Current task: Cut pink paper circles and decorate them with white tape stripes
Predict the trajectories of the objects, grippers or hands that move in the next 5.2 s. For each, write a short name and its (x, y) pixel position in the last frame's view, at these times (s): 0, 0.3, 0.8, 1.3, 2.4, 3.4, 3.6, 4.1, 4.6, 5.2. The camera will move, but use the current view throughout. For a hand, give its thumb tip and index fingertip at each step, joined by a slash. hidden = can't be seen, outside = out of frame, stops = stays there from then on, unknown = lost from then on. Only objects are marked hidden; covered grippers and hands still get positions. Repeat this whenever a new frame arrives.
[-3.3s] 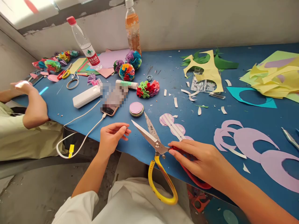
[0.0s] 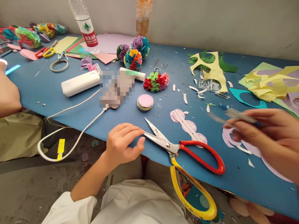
bunch of tweezers and blue craft tools: (236, 116) (177, 130) (172, 129) (171, 129) (174, 126) (171, 130) (169, 129) (169, 129) (170, 131) (171, 131)
left hand: (142, 136)/(146, 134) (147, 141)/(148, 138) (148, 140)/(148, 137) (147, 140)/(147, 138) (147, 128)/(145, 125) (135, 123)/(132, 120) (134, 123)/(136, 121) (135, 124)/(136, 124) stops
right hand: (234, 120)/(233, 116) (176, 130)/(167, 125) (172, 129)/(165, 124) (171, 128)/(164, 124) (173, 128)/(166, 123) (172, 130)/(162, 124) (172, 130)/(163, 124) (172, 128)/(164, 125) (175, 127)/(169, 127) (176, 128)/(168, 127)

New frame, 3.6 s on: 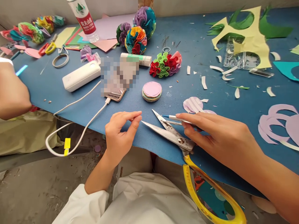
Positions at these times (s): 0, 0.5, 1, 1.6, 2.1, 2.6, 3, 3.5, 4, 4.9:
right hand: (187, 124)/(174, 116) (188, 121)/(176, 117) (192, 120)/(183, 120) (192, 121)/(182, 120) (193, 122)/(181, 119) (192, 122)/(180, 122) (193, 121)/(179, 121) (193, 122)/(178, 120) (191, 121)/(177, 120) (192, 122)/(182, 122)

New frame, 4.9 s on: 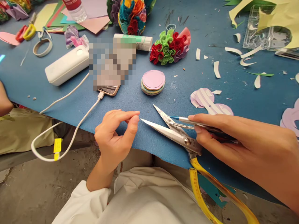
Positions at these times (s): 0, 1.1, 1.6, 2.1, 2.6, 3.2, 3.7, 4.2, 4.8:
bunch of tweezers and blue craft tools: (193, 123) (194, 122) (194, 123) (193, 123) (195, 121) (212, 100) (260, 78) (258, 93) (229, 163)
left hand: (135, 116)/(140, 115) (135, 116)/(140, 114) (135, 116)/(139, 116) (135, 117)/(140, 115) (140, 117)/(144, 117) (164, 117)/(161, 120) (154, 119)/(161, 118) (150, 121)/(156, 109) (159, 173)/(158, 175)
right hand: (204, 121)/(190, 120) (204, 120)/(189, 117) (203, 122)/(188, 120) (201, 123)/(187, 120) (203, 122)/(186, 117) (222, 104)/(215, 94) (290, 88)/(275, 69) outside/(268, 82) (272, 200)/(233, 164)

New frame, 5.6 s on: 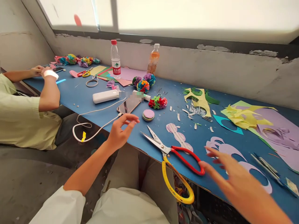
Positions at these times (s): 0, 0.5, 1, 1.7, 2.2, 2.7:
large scissors with red and yellow handles: (165, 149) (165, 151) (241, 169) (271, 141) (246, 117) (206, 132)
stack of paper circles: (149, 115) (149, 115) (149, 116) (155, 119) stops
chain of pink circles with white tape stripes: (179, 137) (179, 137) (179, 137) (176, 138) (189, 123) (182, 88)
left hand: (136, 120)/(139, 120) (148, 108)/(149, 105) (152, 117)/(150, 110) (177, 132)/(172, 126) (187, 118)/(181, 117) (182, 98)/(176, 99)
right hand: (206, 161)/(204, 148) (175, 167)/(170, 150) (244, 189)/(254, 178) (258, 136)/(265, 137) (260, 130)/(225, 130) (200, 146)/(199, 138)

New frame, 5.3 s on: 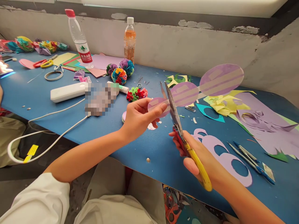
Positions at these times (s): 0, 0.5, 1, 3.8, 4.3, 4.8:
large scissors with red and yellow handles: hidden (180, 131) (180, 128) hidden (195, 119) (195, 117)
chain of pink circles with white tape stripes: (183, 95) (186, 98) (187, 100) (146, 92) (151, 96) (154, 90)
left hand: (170, 103)/(161, 111) (174, 105)/(164, 112) (175, 107)/(164, 112) (158, 99)/(155, 89) (165, 97)/(161, 98) (168, 90)/(158, 81)

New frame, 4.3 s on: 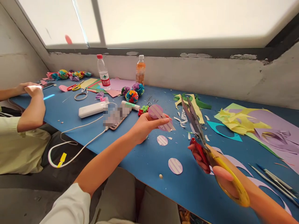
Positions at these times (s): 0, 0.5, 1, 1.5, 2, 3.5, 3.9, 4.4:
large scissors with red and yellow handles: (201, 138) (202, 136) (200, 143) (202, 147) hidden hidden (197, 151) (196, 151)
chain of pink circles with white tape stripes: (160, 117) (162, 113) (176, 122) (176, 127) (174, 129) (167, 128) (169, 130) (168, 127)
left hand: (172, 119)/(168, 118) (173, 114)/(165, 106) (188, 123)/(184, 124) (190, 130)/(181, 132) (189, 132)/(177, 135) (180, 130)/(170, 137) (182, 132)/(168, 140) (180, 130)/(171, 136)
right hand: (220, 161)/(188, 148) (203, 149)/(184, 142) (195, 175)/(183, 149) (201, 177)/(181, 147) unknown

